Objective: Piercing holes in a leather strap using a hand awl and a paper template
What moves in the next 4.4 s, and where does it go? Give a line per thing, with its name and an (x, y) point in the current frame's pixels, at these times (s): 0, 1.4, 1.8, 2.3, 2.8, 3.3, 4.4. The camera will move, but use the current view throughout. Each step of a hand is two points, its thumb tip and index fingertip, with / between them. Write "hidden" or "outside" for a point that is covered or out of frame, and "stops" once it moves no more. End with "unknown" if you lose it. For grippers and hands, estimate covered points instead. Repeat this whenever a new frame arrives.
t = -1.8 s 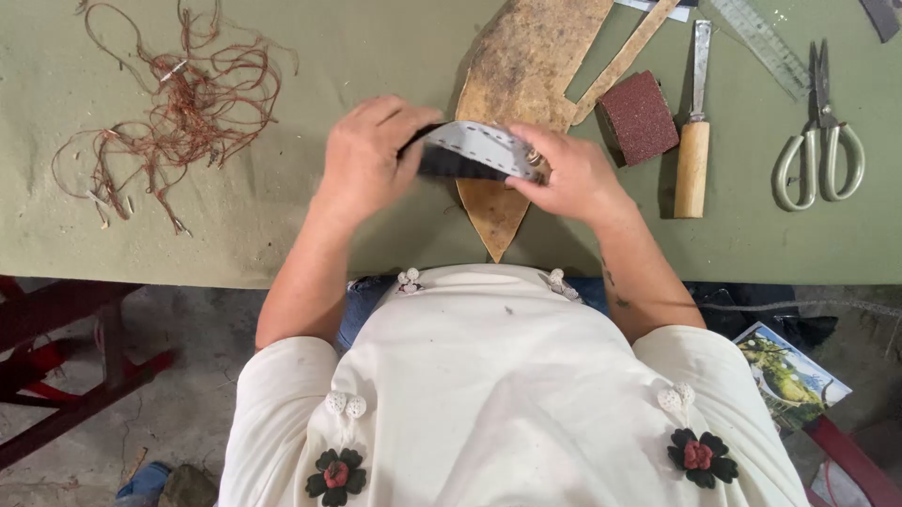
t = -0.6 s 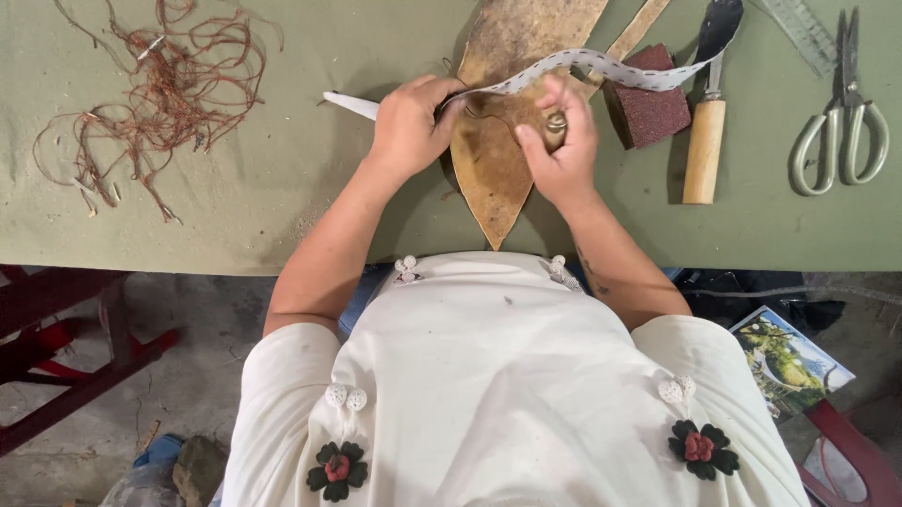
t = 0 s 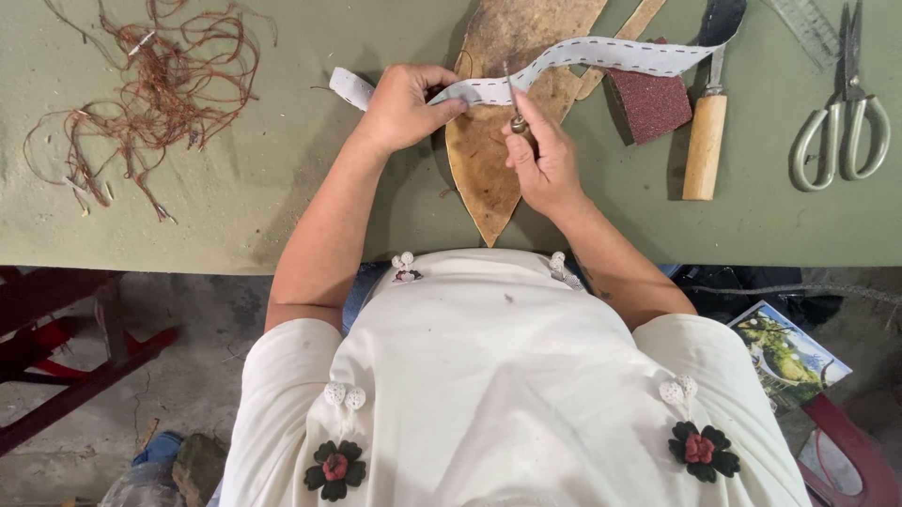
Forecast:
black and white stitched leather strap: (536, 69) (532, 55) (534, 52) (541, 63) (546, 73) (556, 84) (558, 98)
wooden-handled awl: (520, 125) (491, 138) (489, 137) (491, 138) (509, 130) (521, 127) (519, 135)
left hand: (463, 103)/(465, 99) (454, 89)/(461, 82) (451, 93)/(464, 79) (457, 89)/(456, 86) (493, 123)/(503, 89) (310, 104)/(327, 71) (119, 118)/(115, 95)
right hand: (513, 137)/(517, 93) (491, 151)/(482, 109) (489, 149)/(479, 107) (490, 151)/(485, 116) (509, 140)/(504, 110) (517, 142)/(521, 112) (510, 149)/(519, 121)

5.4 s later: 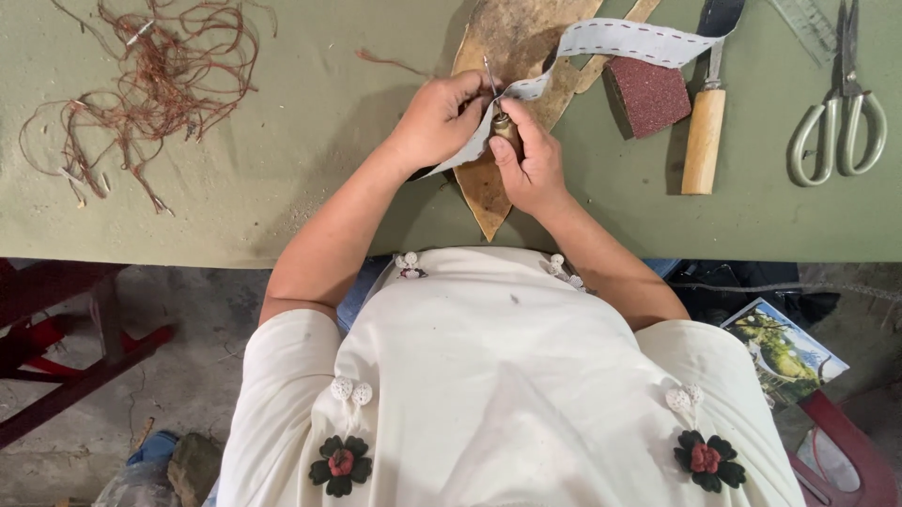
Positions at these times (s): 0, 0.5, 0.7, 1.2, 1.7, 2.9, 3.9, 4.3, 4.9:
black and white stitched leather strap: (544, 79) (534, 69) (530, 69) (527, 72) (522, 76) (547, 60) (542, 70) (542, 67) (528, 51)
wooden-handled awl: (502, 124) (497, 126) (497, 127) (495, 125) (492, 130) (509, 97) (502, 104) (504, 104) (506, 113)
left hand: (481, 98)/(496, 101) (464, 94)/(459, 101) (452, 87)/(447, 84) (469, 99)/(498, 88) (437, 60)/(450, 58) (563, 168)/(596, 147) (481, 83)/(478, 75) (479, 81)/(484, 74) (471, 59)/(469, 71)
right hand: (498, 140)/(506, 102) (497, 139)/(498, 107) (497, 140)/(497, 107) (497, 139)/(497, 106) (493, 142)/(492, 111) (507, 111)/(500, 83) (492, 114)/(493, 86) (493, 112)/(496, 87) (497, 124)/(498, 94)

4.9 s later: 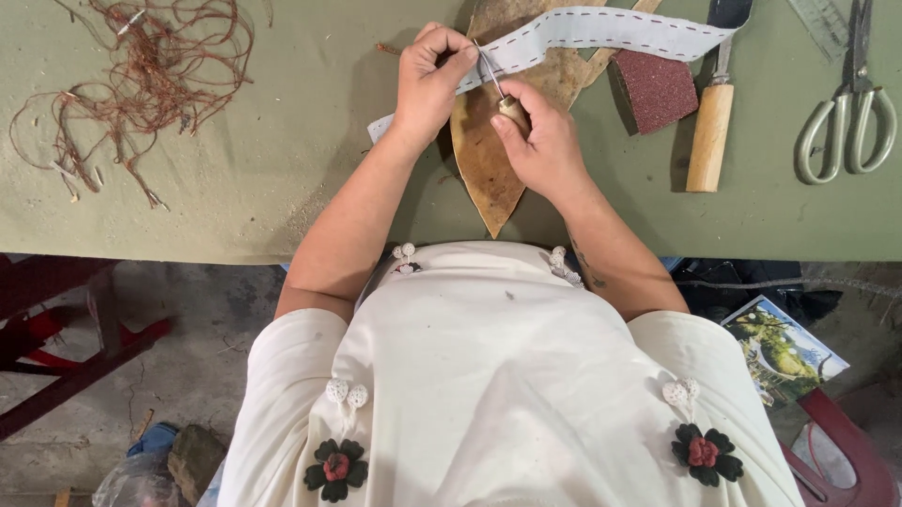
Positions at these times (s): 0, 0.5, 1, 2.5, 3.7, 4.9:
wooden-handled awl: (509, 107) (516, 122) (522, 127) (496, 125) (510, 117) (518, 117)
left hand: (473, 50)/(472, 63) (481, 55)/(475, 67) (483, 58)/(476, 67) (461, 46)/(459, 60) (478, 71)/(488, 60) (480, 65)/(483, 78)
right hand: (500, 118)/(501, 87) (510, 134)/(508, 102) (517, 132)/(503, 110) (491, 136)/(486, 93) (503, 125)/(504, 94) (507, 128)/(510, 99)

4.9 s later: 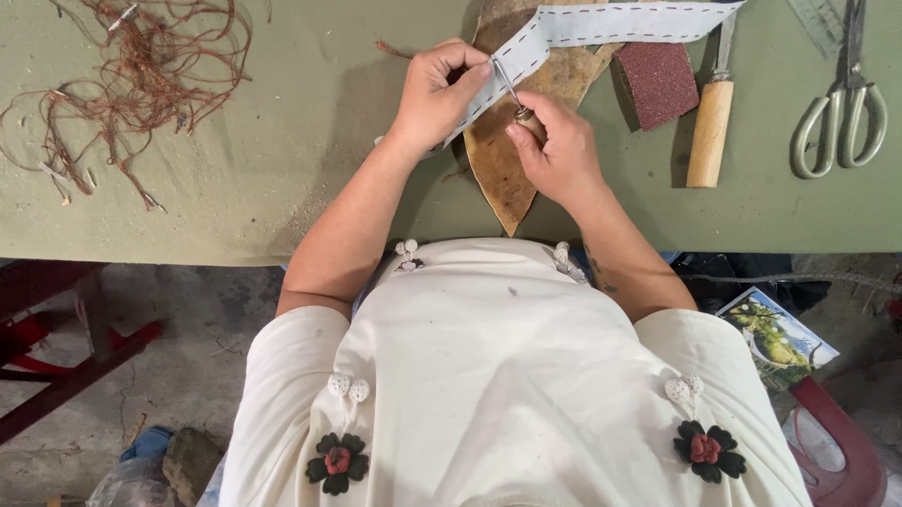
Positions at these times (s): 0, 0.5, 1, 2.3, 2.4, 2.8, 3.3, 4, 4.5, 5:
black and white stitched leather strap: (538, 32) (540, 31) (541, 39) (538, 33) (539, 33) (539, 36) (544, 47) (541, 51) (543, 51) (483, 27)
wooden-handled awl: (526, 117) (527, 122) (524, 123) (522, 128) (522, 129) (523, 129) (526, 123) (542, 109) (627, 76) (673, 83)
left hand: (489, 65)/(492, 77) (488, 63)/(492, 70) (490, 66)/(492, 76) (483, 64)/(495, 54) (484, 61)/(496, 53) (481, 65)/(499, 60) (501, 85)/(506, 82) (505, 80)/(507, 85) (502, 76)/(501, 83) (375, 28)/(377, 42)
right hand: (515, 127)/(518, 98) (516, 129)/(508, 104) (513, 129)/(505, 107) (512, 135)/(503, 114) (511, 137)/(504, 114) (512, 136)/(502, 113) (517, 131)/(515, 99) (533, 116)/(542, 72) (624, 70)/(638, 26) (669, 76)/(676, 38)

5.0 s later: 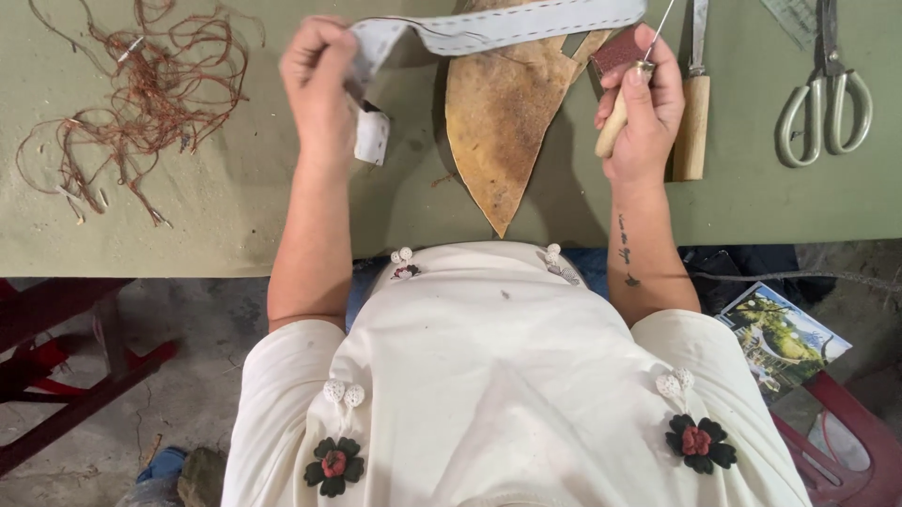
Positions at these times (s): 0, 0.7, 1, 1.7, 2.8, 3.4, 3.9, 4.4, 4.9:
black and white stitched leather strap: (451, 34) (387, 100) (383, 95) (415, 88) (414, 87) (426, 81) (411, 76) (416, 76) (444, 104)
wooden-handled awl: (640, 76) (526, 123) (535, 122) (658, 86) (496, 130) stops
left hand: (352, 41)/(353, 54) (473, 96)/(494, 88) (479, 95)/(491, 94) (457, 82)/(467, 79) (455, 85)/(470, 77) (464, 73)/(461, 87) (469, 79)/(472, 87) (478, 92)/(474, 101) (429, 106)/(443, 88)
right hand: (634, 70)/(639, 35) (494, 132)/(512, 74) (517, 130)/(517, 65) (670, 63)/(700, 19) (489, 137)/(483, 94) (485, 138)/(479, 95) (486, 138)/(479, 96) (485, 138)/(481, 96) (488, 134)/(488, 93)

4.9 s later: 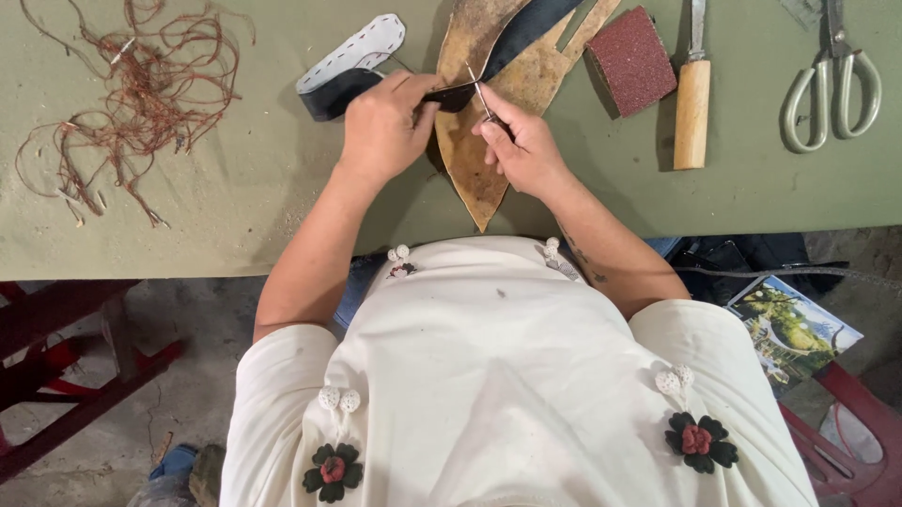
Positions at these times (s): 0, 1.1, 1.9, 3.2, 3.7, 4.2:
black and white stitched leather strap: (440, 97) (413, 94) (411, 89) (414, 89) (439, 104) (436, 105)
left hand: (425, 100)/(439, 80) (360, 105)/(351, 95) (451, 96)/(439, 97) (455, 95)/(445, 57) (464, 30)/(459, 44) (449, 24)/(466, 13)
right hand: (486, 127)/(485, 85) (474, 127)/(467, 91) (472, 129)/(471, 93) (474, 130)/(470, 95) stops

